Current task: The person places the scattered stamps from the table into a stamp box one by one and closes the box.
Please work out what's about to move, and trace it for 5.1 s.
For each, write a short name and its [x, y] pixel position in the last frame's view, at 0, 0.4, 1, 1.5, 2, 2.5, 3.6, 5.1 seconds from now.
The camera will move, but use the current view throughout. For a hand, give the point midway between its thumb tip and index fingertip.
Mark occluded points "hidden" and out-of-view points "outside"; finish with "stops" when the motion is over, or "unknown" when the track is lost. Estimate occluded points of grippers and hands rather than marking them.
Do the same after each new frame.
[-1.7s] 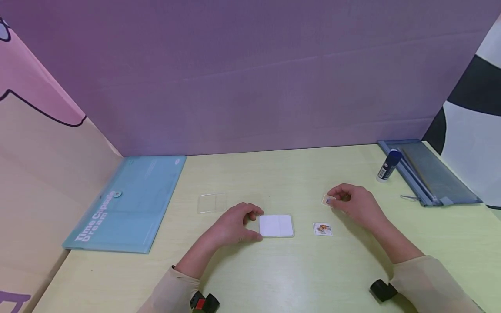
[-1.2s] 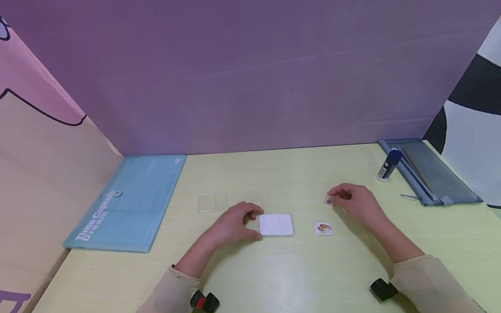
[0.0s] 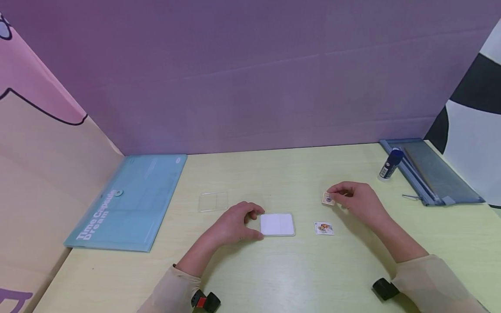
small beige stamp: [328, 198] [325, 199] [317, 201] [311, 205] [304, 210] [301, 212] [296, 214] [286, 220]
right hand: [335, 193] [332, 193] [325, 195] [318, 198] [312, 204] [308, 206] [304, 208] [295, 213]

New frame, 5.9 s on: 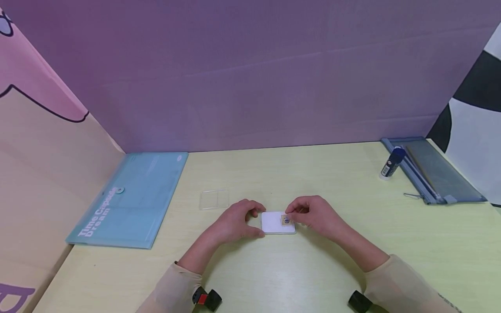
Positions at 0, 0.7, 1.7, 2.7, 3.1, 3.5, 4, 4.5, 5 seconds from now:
right hand: [296, 214] [296, 215] [298, 211] [312, 205] [319, 209] [325, 211] [329, 215] [328, 219] [328, 222]

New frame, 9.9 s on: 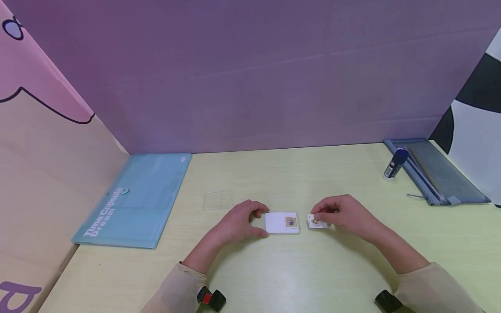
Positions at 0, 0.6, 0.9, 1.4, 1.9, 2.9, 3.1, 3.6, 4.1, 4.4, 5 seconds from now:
white stamp with orange picture: [318, 221] [311, 220] [307, 219] [302, 219] [296, 218] [286, 219] [284, 219] [282, 219] [279, 220] stops
right hand: [321, 214] [315, 213] [311, 212] [305, 211] [302, 211] [291, 211] [290, 211] [288, 211] [285, 213] stops

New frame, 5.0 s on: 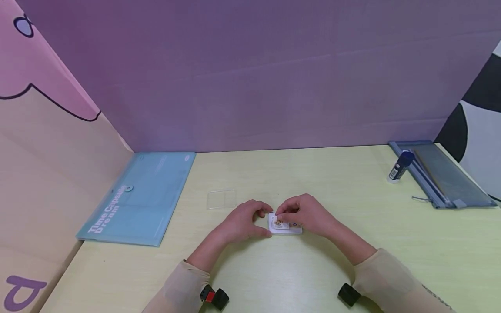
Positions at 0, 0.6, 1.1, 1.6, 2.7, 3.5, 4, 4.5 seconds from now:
left hand: [280, 221] [280, 221] [280, 221] [280, 221] [272, 209] [254, 198] [241, 193] [232, 190]
right hand: [287, 215] [288, 215] [287, 215] [287, 214] [279, 204] [269, 200] [264, 198] [256, 198]

